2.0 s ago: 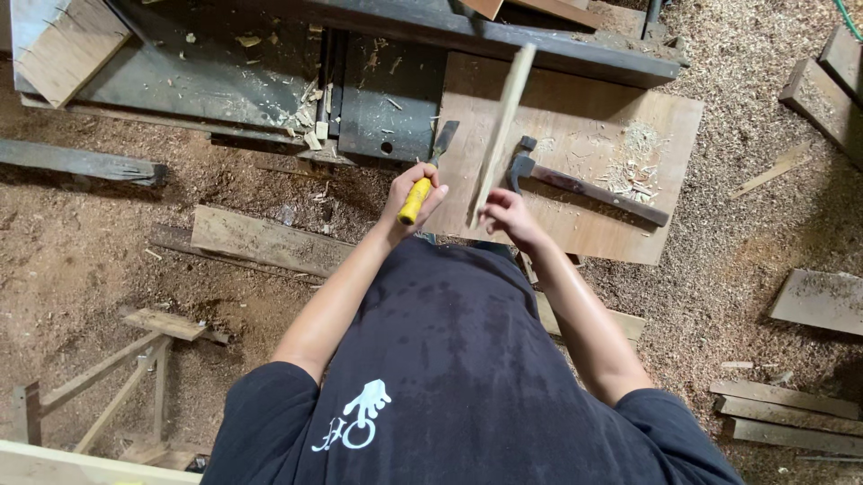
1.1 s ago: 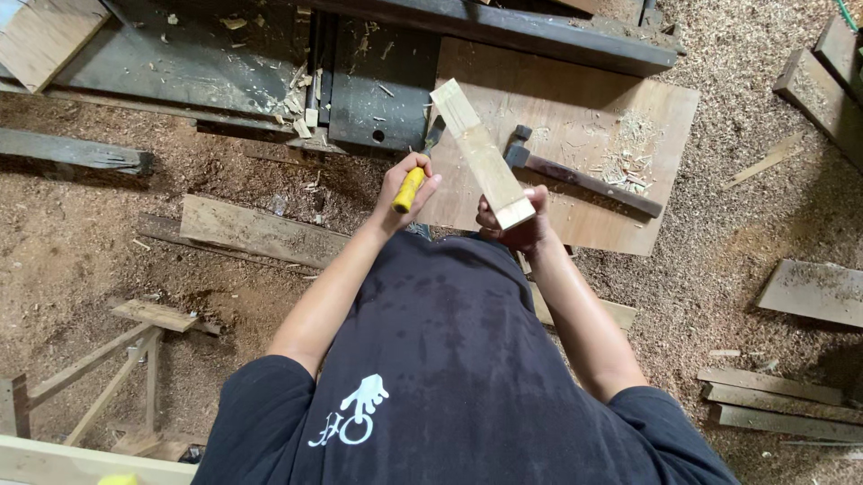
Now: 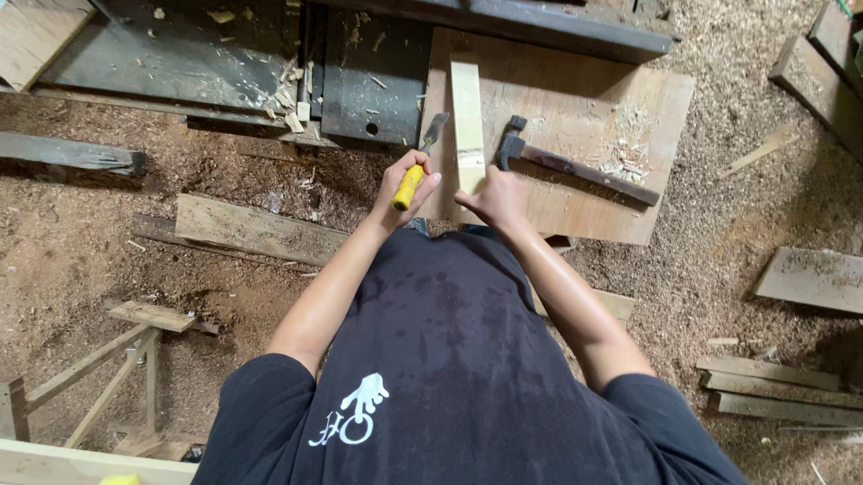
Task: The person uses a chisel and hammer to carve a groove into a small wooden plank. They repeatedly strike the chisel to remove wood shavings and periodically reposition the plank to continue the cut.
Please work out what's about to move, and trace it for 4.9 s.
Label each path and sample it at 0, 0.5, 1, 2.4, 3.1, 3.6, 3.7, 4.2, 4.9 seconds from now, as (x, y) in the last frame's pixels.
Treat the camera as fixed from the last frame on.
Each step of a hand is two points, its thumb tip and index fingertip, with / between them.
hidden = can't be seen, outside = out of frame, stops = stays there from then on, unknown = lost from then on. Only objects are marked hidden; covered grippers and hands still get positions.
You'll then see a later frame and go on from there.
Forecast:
yellow-handled chisel: (419, 166) (419, 172) (412, 167) (394, 146) (404, 144) (445, 161) (455, 165) (468, 165) (477, 143)
small pale grooved plank: (468, 128) (458, 114) (452, 111) (459, 131) (510, 101) (508, 108) (508, 108) (508, 108) (518, 87)
claw hammer with dark wooden handle: (569, 167) (569, 167) (569, 167) (569, 167) (569, 167) (567, 180) (567, 186) (542, 204) (538, 206)
left hand: (439, 176)/(427, 174) (437, 178)/(431, 176) (430, 174)/(424, 171) (410, 150)/(407, 149) (422, 155)/(419, 153) (462, 174)/(456, 172) (470, 179)/(461, 174) (483, 182)/(474, 174) (492, 158)/(484, 150)
right hand: (455, 195)/(488, 188) (533, 162)/(538, 149) (468, 119)/(444, 99) (460, 171)/(486, 152) (525, 115)/(522, 85) (542, 186)/(552, 164) (534, 188)/(549, 172) (515, 190)/(516, 190) (514, 190)/(518, 193)

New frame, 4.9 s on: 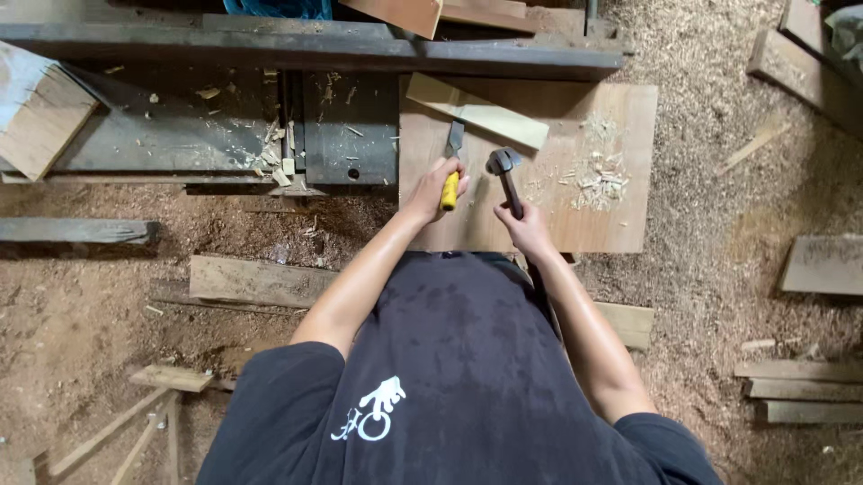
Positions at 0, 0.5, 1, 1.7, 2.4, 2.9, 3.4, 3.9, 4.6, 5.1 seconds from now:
yellow-handled chisel: (452, 167) (467, 163) (481, 149) stops
small pale grooved plank: (477, 112) (502, 93) stops
claw hammer with dark wooden handle: (519, 218) (539, 208) (536, 203) (545, 218) (540, 216) (540, 222) (530, 237) (530, 231) (530, 225) (529, 223)
left hand: (467, 179)/(459, 172) (484, 187)/(470, 175) (510, 155)/(492, 154) (503, 174)/(494, 171) (488, 175)/(494, 162) (499, 165)/(492, 165) (500, 155)/(490, 159) (499, 162)/(493, 163) stops
right hand: (498, 206)/(503, 208) (513, 178)/(518, 190) (505, 173)/(511, 189) (523, 209)/(527, 219) (517, 214)/(523, 216) (518, 220)/(521, 220) (510, 245)/(527, 240) (517, 235)/(527, 238) (518, 227)/(529, 231) (517, 226)/(526, 228)

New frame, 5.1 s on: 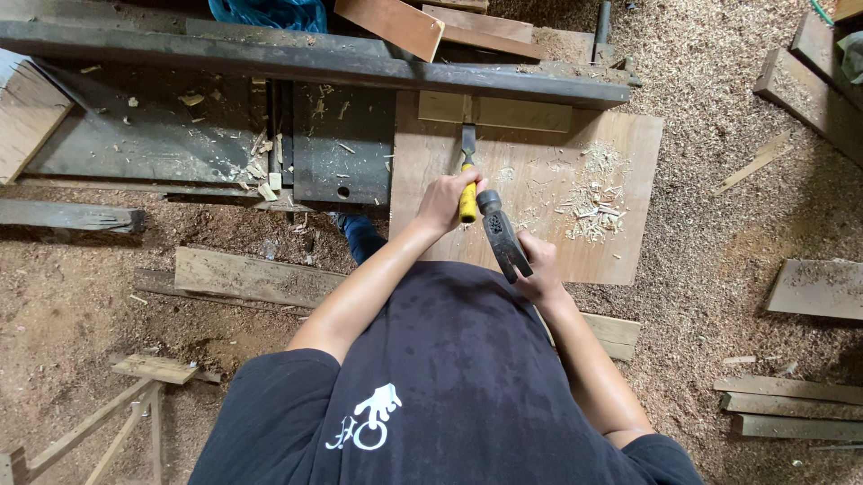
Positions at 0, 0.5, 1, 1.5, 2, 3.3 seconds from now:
claw hammer with dark wooden handle: (515, 251) (514, 253) (515, 268) (513, 257) (512, 261) (509, 263)

